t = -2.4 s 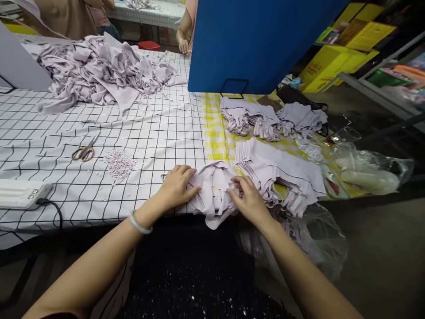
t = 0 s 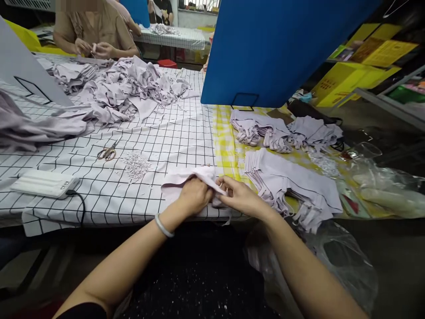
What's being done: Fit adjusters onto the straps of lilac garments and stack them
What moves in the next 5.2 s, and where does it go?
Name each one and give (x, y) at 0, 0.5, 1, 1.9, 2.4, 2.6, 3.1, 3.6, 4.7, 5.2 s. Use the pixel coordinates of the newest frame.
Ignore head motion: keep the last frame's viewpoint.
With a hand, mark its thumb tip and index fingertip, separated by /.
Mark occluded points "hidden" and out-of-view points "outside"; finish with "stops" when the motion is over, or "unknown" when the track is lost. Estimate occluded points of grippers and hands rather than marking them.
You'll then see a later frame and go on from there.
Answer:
lilac strappy garment: (196, 182) (210, 182) (214, 185) (197, 177) (194, 184) (193, 184) (202, 181) stops
left hand: (213, 189)/(212, 187) (188, 180)/(188, 178) (185, 181)/(187, 177) (157, 179)/(160, 174) (162, 172)/(158, 168) (165, 166)/(165, 167) (174, 170)/(174, 163) (170, 169)/(177, 166) (230, 216)/(239, 212) (234, 217)/(238, 216)
right hand: (222, 192)/(219, 187) (239, 178)/(239, 178) (241, 177)/(242, 181) (238, 177)/(235, 181) (227, 168)/(230, 169) (223, 164)/(230, 168) (229, 162)/(233, 158) (230, 160)/(234, 159) (250, 252)/(242, 242) (271, 184)/(260, 183)

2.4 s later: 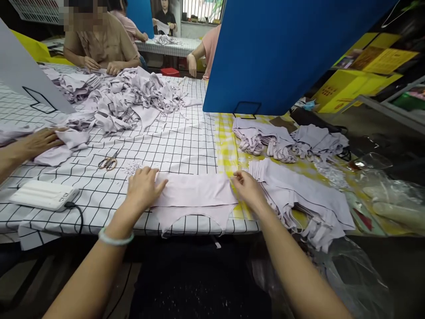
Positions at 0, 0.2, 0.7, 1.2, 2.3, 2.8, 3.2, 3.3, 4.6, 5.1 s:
lilac strappy garment: (196, 197) (195, 197) (205, 194) (207, 195) (204, 194) (206, 195) (206, 193) (205, 194) (200, 186) (199, 186)
left hand: (164, 184)/(160, 179) (167, 177)/(166, 178) (176, 182)/(176, 174) (172, 181)/(179, 177) (235, 234)/(244, 229) (239, 235)/(243, 233) (235, 217)/(239, 214) (235, 217)/(237, 213) (220, 195)/(223, 199) (220, 195)/(223, 199)
right hand: (231, 181)/(234, 182) (226, 177)/(234, 180) (232, 174)/(237, 169) (233, 172)/(238, 170) (258, 278)/(248, 264) (279, 205)/(267, 202) (244, 210)/(237, 218) (240, 215)/(236, 225) (229, 199)/(227, 201) (227, 195)/(226, 199)

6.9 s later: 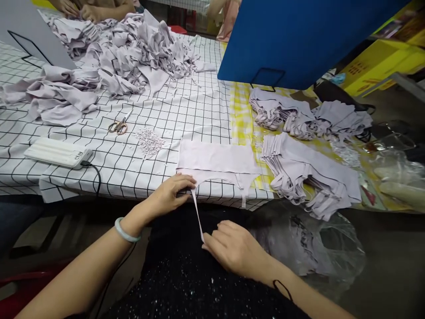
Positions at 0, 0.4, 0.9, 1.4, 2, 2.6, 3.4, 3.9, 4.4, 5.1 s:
lilac strappy garment: (216, 163) (213, 158) (215, 153) (216, 158) stops
left hand: (190, 193)/(197, 189) (205, 187)/(208, 179) (215, 182)/(217, 186) (213, 177)/(212, 178) (211, 172)/(208, 175) (203, 181)/(202, 183) (200, 164)/(204, 167) (202, 164)/(203, 167) (202, 164)/(203, 167) (198, 167)/(206, 165)
right hand: (204, 245)/(206, 252) (217, 169)/(224, 177) (220, 163)/(211, 174) (209, 181)/(210, 192) (207, 181)/(203, 189) (205, 191)/(201, 194) (208, 166)/(207, 170) (206, 165)/(206, 169) (207, 165)/(206, 168) (207, 170)/(204, 178)

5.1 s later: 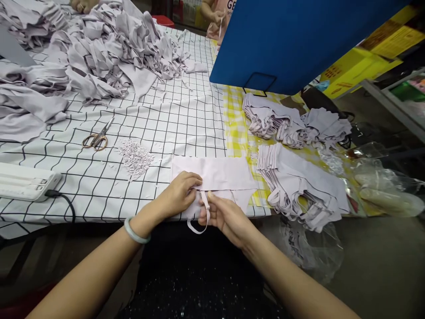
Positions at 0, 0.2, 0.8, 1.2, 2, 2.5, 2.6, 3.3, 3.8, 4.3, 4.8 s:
lilac strappy garment: (212, 177) (214, 180) (207, 181) (206, 180) (353, 219) (293, 171) (295, 171) (297, 171) (310, 175) (313, 173) (313, 173)
left hand: (194, 188)/(202, 185) (189, 193)/(199, 178) (176, 162)/(173, 158) (171, 158)/(170, 158) (347, 173)/(318, 157) (290, 147)/(288, 137) (288, 146)/(286, 137) (295, 157)/(295, 146) (307, 167)/(303, 159) stops
right hand: (205, 195)/(201, 203) (207, 230)/(199, 231) (238, 162)/(245, 163) (241, 160)/(246, 163) outside (355, 174)/(350, 173) (354, 176)/(349, 173) (347, 176)/(346, 167) (309, 195)/(311, 197) (309, 220)/(314, 213) (325, 219)/(325, 216)

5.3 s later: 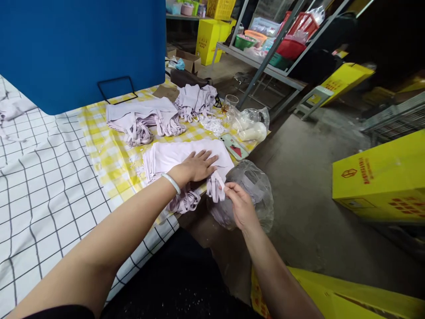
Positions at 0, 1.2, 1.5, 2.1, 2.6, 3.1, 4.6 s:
lilac strappy garment: (189, 158) hidden hidden (173, 188) stops
lilac strappy garment: outside outside outside (87, 242) (97, 246) (68, 295) (97, 237)
left hand: (218, 168)/(219, 158) outside outside outside (85, 299)/(81, 282) outside (49, 244)/(53, 233)
right hand: (224, 187)/(224, 189) outside outside (64, 171)/(66, 163) (131, 230)/(124, 233) (72, 235)/(71, 234) (97, 205)/(87, 207)

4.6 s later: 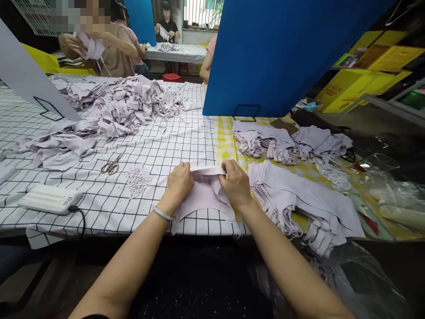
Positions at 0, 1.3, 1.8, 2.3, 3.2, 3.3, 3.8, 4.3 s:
lilac strappy garment: (205, 191) (206, 210) (201, 206) (199, 196) (195, 196) (195, 196) (196, 198) (198, 200)
left hand: (187, 176)/(190, 172) (168, 193)/(168, 187) (168, 184)/(171, 174) (197, 205)/(208, 196) (216, 211)/(221, 198) (215, 211)/(220, 198) (215, 213)/(219, 201) (225, 231)/(233, 228)
right hand: (225, 172)/(220, 169) (239, 191)/(238, 188) (231, 184)/(234, 187) (230, 219)/(227, 218) (228, 221)/(224, 220) (227, 223)/(223, 223) (249, 208)/(245, 213) (240, 258)/(235, 257)

